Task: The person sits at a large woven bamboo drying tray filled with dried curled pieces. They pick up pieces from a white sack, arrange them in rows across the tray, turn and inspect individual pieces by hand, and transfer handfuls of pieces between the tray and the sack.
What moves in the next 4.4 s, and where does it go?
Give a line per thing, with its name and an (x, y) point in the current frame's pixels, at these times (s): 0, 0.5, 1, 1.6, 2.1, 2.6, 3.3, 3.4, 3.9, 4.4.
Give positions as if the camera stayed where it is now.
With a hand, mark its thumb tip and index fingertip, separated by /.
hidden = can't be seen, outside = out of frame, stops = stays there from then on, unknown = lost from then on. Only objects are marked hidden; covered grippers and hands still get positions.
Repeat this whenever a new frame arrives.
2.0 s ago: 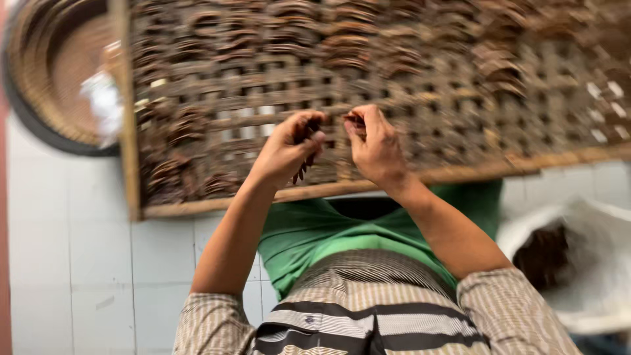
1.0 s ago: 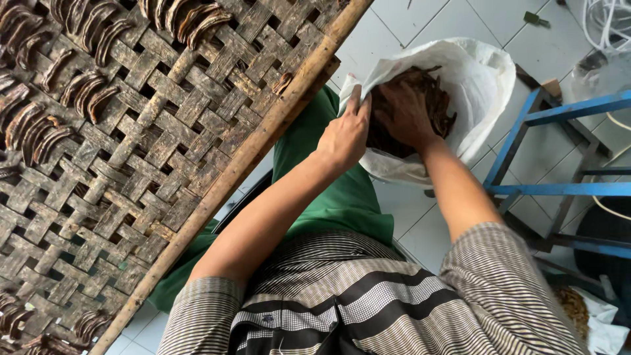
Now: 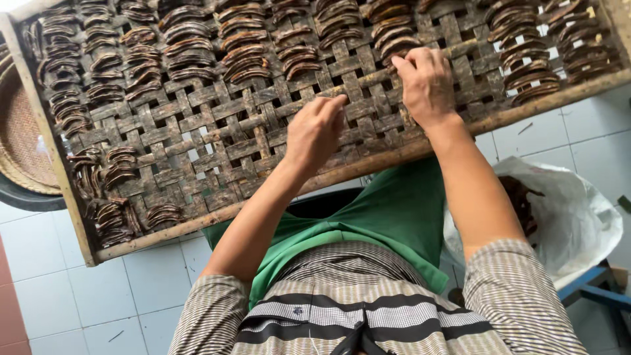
handful of dried curled pieces: (397, 49) (393, 48) (388, 39) (384, 28) (390, 14) (385, 11) (384, 11) (387, 5) (362, 84) (528, 189)
left hand: (340, 112)/(341, 99) (304, 72)/(308, 60) (299, 73)/(303, 59) (344, 51)/(350, 34) (342, 32)/(347, 16) (337, 4)/outside (315, 46)/(316, 50) (312, 72)/(311, 74) (355, 79)/(354, 68) (491, 154)/(488, 149)
right hand: (403, 69)/(396, 60) (399, 55)/(401, 48) (406, 39)/(396, 32) (403, 33)/(388, 28) (406, 16)/(402, 4) (398, 18)/(387, 20) (405, 13)/(396, 8) (405, 4)/outside (364, 82)/(362, 69) (517, 194)/(524, 182)

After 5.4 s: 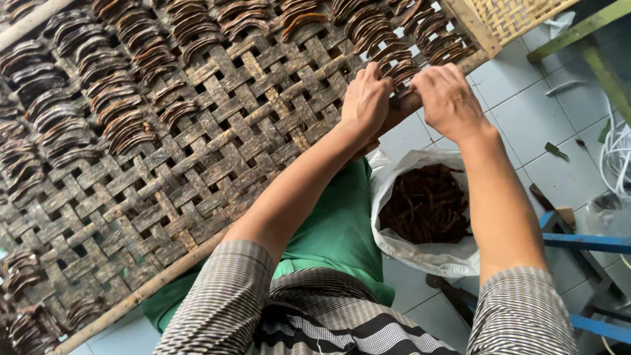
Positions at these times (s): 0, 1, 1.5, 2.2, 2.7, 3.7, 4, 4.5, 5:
handful of dried curled pieces: (449, 53) (449, 53) (432, 56) (444, 53) (435, 54) (443, 62) (463, 39) (438, 50) (355, 107)
left hand: (388, 90)/(387, 92) (372, 98)/(377, 93) (380, 99)/(377, 87) (376, 88)/(375, 80) (332, 161)/(331, 140) (291, 176)/(294, 155) (275, 180)/(275, 160) (250, 189)/(248, 172) (271, 180)/(269, 159)
right hand: (424, 89)/(417, 87) (401, 85)/(393, 78) (418, 64)/(426, 57) (452, 54)/(449, 46) (445, 56)/(439, 56) (464, 67)/(447, 58) (467, 37)/(469, 24) (453, 44)/(437, 38) (366, 96)/(353, 85)

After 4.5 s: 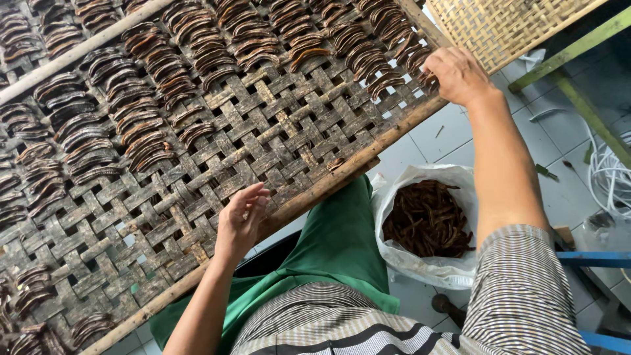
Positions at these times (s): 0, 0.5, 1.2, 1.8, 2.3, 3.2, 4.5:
handful of dried curled pieces: (429, 79) (359, 125) (423, 186) hidden hidden hidden hidden
handful of dried curled pieces: hidden hidden hidden hidden (413, 64) (362, 95) (294, 140)
left hand: (264, 200)/(262, 185) (285, 190)/(284, 169) (320, 237)/(324, 223) (329, 185)/(331, 170) (370, 114)/(381, 95) (365, 93)/(360, 91) (298, 138)/(297, 137)
right hand: (441, 73)/(427, 68) (370, 113)/(359, 104) (409, 196)/(411, 187) (434, 91)/(424, 87) (422, 62)/(415, 57) (380, 97)/(371, 94) (399, 66)/(394, 66)

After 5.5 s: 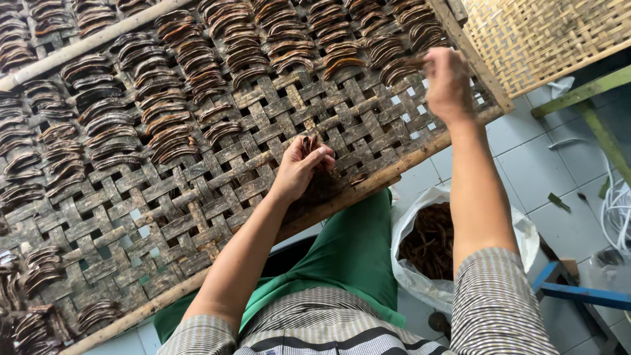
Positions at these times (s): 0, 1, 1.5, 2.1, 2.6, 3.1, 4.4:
handful of dried curled pieces: (420, 62) (454, 59) (431, 54) (432, 58) (430, 62) (400, 73) hidden
left hand: (322, 150)/(321, 148) (321, 153)/(319, 148) (319, 153)/(317, 150) (319, 154)/(317, 150) (319, 154)/(317, 150) (312, 143)/(316, 143) (420, 245)/(420, 228)
right hand: (431, 61)/(429, 55) (441, 63)/(453, 64) (432, 44)/(432, 39) (441, 49)/(441, 48) (441, 58)/(437, 57) (412, 73)/(410, 73) (396, 265)/(390, 241)

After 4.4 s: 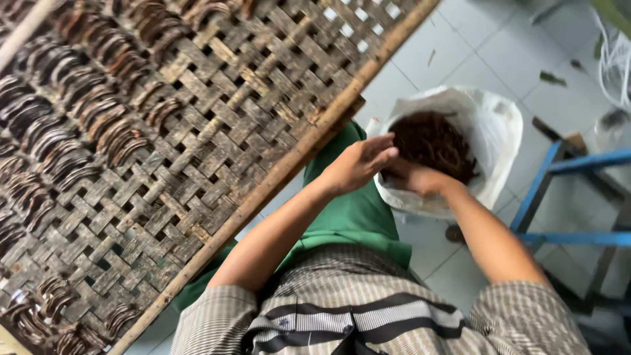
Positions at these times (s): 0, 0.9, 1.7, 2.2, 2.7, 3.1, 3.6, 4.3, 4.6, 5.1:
left hand: (393, 152)/(392, 137) (232, 88)/(200, 73) (232, 88)/(201, 76) (229, 87)/(199, 76) (226, 89)/(200, 77) stops
right hand: (384, 184)/(373, 163) outside outside outside outside outside outside outside outside outside

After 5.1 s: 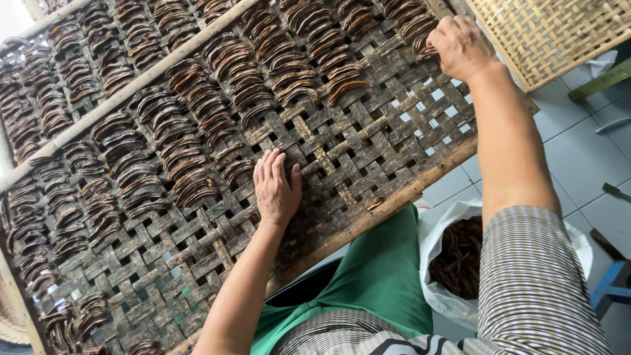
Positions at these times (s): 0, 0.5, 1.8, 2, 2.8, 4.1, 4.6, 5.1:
handful of dried curled pieces: (429, 47) (413, 32) (359, 220) (358, 242) (511, 264) hidden hidden hidden
left hand: (296, 167)/(282, 153) (296, 166)/(281, 153) (317, 230)/(313, 220) (320, 251)/(315, 242) (324, 248)/(324, 225) (293, 241)/(293, 226) (285, 247)/(286, 232) (289, 252)/(290, 236)
right hand: (444, 39)/(427, 41) (424, 25)/(411, 25) (351, 219)/(347, 216) (351, 242)/(349, 235) (485, 264)/(517, 251) (496, 238)/(509, 236) (489, 274)/(501, 271) (519, 272)/(526, 265)

